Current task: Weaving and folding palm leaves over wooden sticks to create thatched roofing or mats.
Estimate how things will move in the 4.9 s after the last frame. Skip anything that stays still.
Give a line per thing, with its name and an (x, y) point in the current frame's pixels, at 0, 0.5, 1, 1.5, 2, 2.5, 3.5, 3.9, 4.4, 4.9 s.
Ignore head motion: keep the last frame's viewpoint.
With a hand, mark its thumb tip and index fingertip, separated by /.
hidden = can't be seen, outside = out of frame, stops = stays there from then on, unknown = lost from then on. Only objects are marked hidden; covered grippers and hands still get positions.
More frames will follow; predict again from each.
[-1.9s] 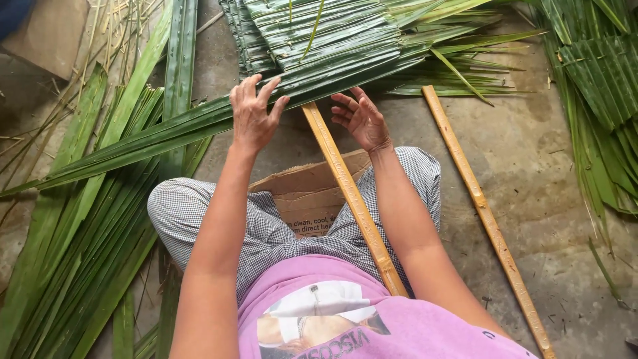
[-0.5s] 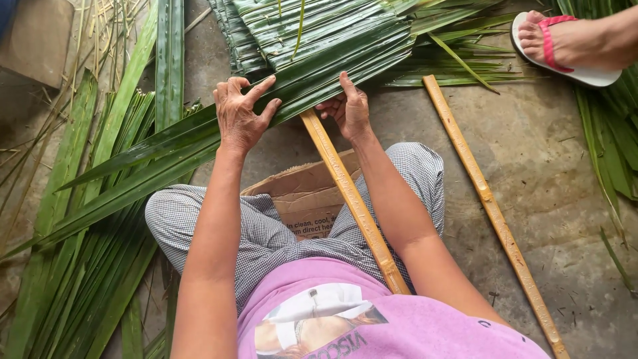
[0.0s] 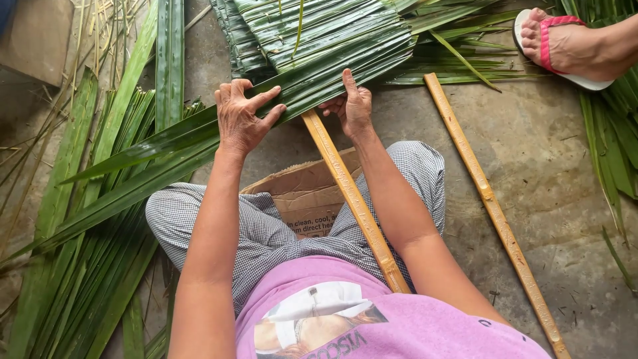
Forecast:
long green palm leaves: (254, 108) (254, 109) (253, 111) (250, 115) (249, 116) (248, 119) stops
left hand: (281, 106)/(278, 89) (290, 105)/(286, 89) (286, 98)/(289, 86) (306, 103)/(287, 81) (315, 114)/(290, 82) stops
right hand: (349, 72)/(335, 90) (351, 75)/(345, 90) (354, 78)/(351, 92) (357, 75)/(353, 88) (360, 73)/(357, 86) (362, 74)/(359, 86) (318, 81)/(321, 88) (318, 85)/(319, 85) stops

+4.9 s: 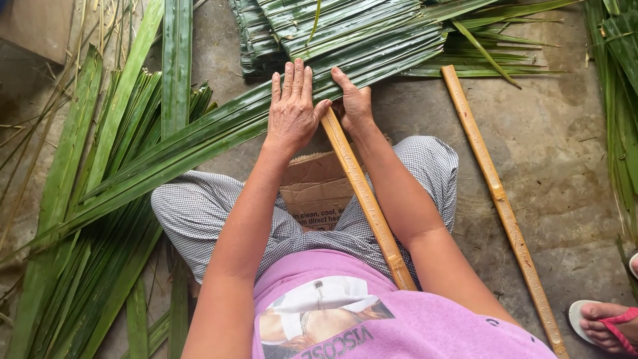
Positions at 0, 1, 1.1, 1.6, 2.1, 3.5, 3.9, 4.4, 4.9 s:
left hand: (330, 102)/(306, 68) (329, 101)/(306, 68) (329, 101)/(306, 68) (330, 103)/(307, 68) (330, 102)/(308, 71) (323, 99)/(308, 71) (323, 97)/(309, 70) (322, 97)/(309, 70) (319, 94)/(308, 69)

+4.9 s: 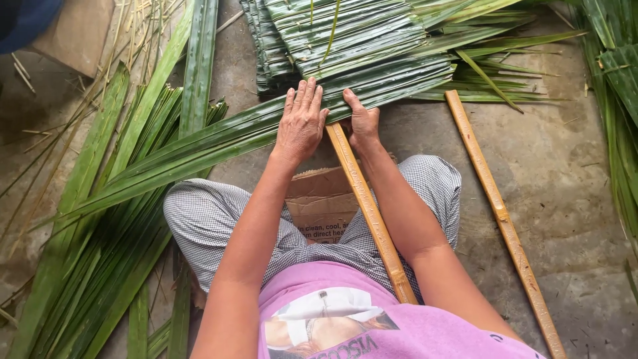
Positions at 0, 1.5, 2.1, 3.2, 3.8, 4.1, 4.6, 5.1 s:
long green palm leaves: (267, 120) (270, 132) (335, 107) (385, 82) (386, 87) (382, 83) stops
left hand: (328, 109)/(318, 86) (328, 96)/(307, 116) (331, 100)/(319, 106) (329, 94)/(326, 92) (328, 90)/(325, 90) (321, 87)/(320, 88) (321, 86)/(320, 87) (322, 87)/(322, 93)
right hand: (346, 88)/(352, 92) (345, 92)/(352, 97) (345, 96)/(353, 100) (350, 94)/(374, 83) (379, 80)/(380, 82) (422, 67)/(435, 69) (423, 70)/(422, 83) (383, 74)/(387, 81)

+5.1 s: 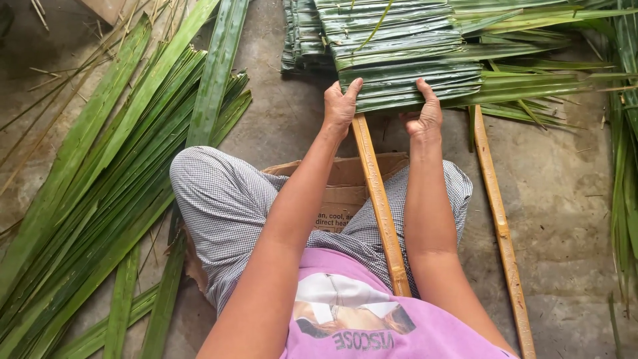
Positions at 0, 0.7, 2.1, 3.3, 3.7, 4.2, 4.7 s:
left hand: (358, 79)/(355, 85) (358, 79)/(357, 85) (335, 107)/(358, 119) (330, 74)/(338, 83) (348, 58)/(352, 66) (354, 66)/(353, 69) (354, 66)/(351, 67)
right hand: (422, 75)/(422, 83) (421, 74)/(424, 81) (421, 79)/(424, 88) (422, 73)/(423, 79) (421, 71)/(421, 70) (417, 68)/(418, 69) (377, 72)/(377, 72)

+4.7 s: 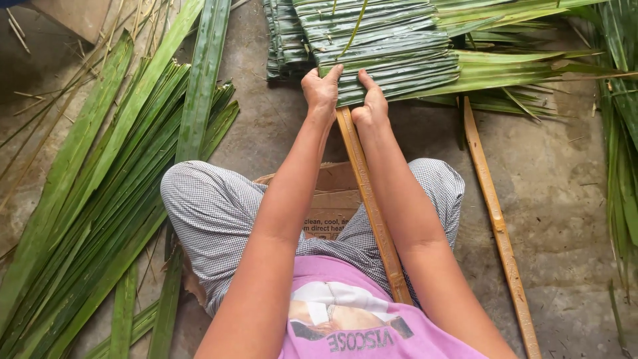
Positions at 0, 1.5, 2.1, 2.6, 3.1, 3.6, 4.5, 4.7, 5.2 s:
bamboo stick: (372, 204) (348, 135) (347, 137) (346, 137) (347, 141) (354, 153) stops
thin green stitching strip: (356, 28) (349, 30) (353, 33) (342, 56) (335, 44) (369, 14) (376, 16) (376, 17) (371, 18)
left hand: (339, 68)/(337, 69) (329, 53)/(329, 50) (337, 58)/(335, 58) (337, 64)/(335, 65) (340, 62)/(336, 63) (341, 86)/(342, 83) (330, 102)/(332, 101) (339, 100)/(337, 108) (343, 100)/(339, 107)

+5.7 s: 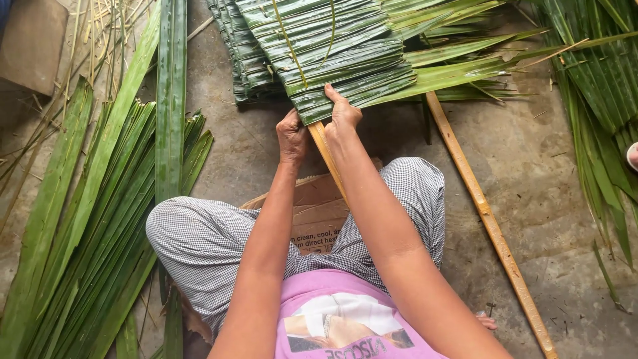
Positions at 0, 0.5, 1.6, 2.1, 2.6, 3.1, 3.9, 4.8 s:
bamboo stick: (331, 168) (330, 167) (329, 154) (328, 155) (326, 156) (325, 156) (329, 174) (318, 141)
palm thatch panel: (334, 48) (335, 47) (352, 46) (343, 45) (340, 48) (345, 48) (340, 47) (340, 52)
thin green stitching strip: (332, 34) (328, 34) (329, 75) (314, 40) (303, 38) (311, 43) (316, 51) (361, 71)
left hand: (314, 118)/(314, 119) (314, 114)/(317, 114) outside outside (310, 46)/(307, 41) (307, 55)/(309, 50) (332, 92)/(330, 101) (361, 132)/(373, 132)
right hand: (324, 82)/(335, 93) (323, 81)/(333, 91) (334, 86)/(338, 88) (332, 86)/(337, 92) (330, 88)/(336, 91) (330, 87)/(333, 88) (326, 88)/(334, 99) (333, 103)/(335, 96)

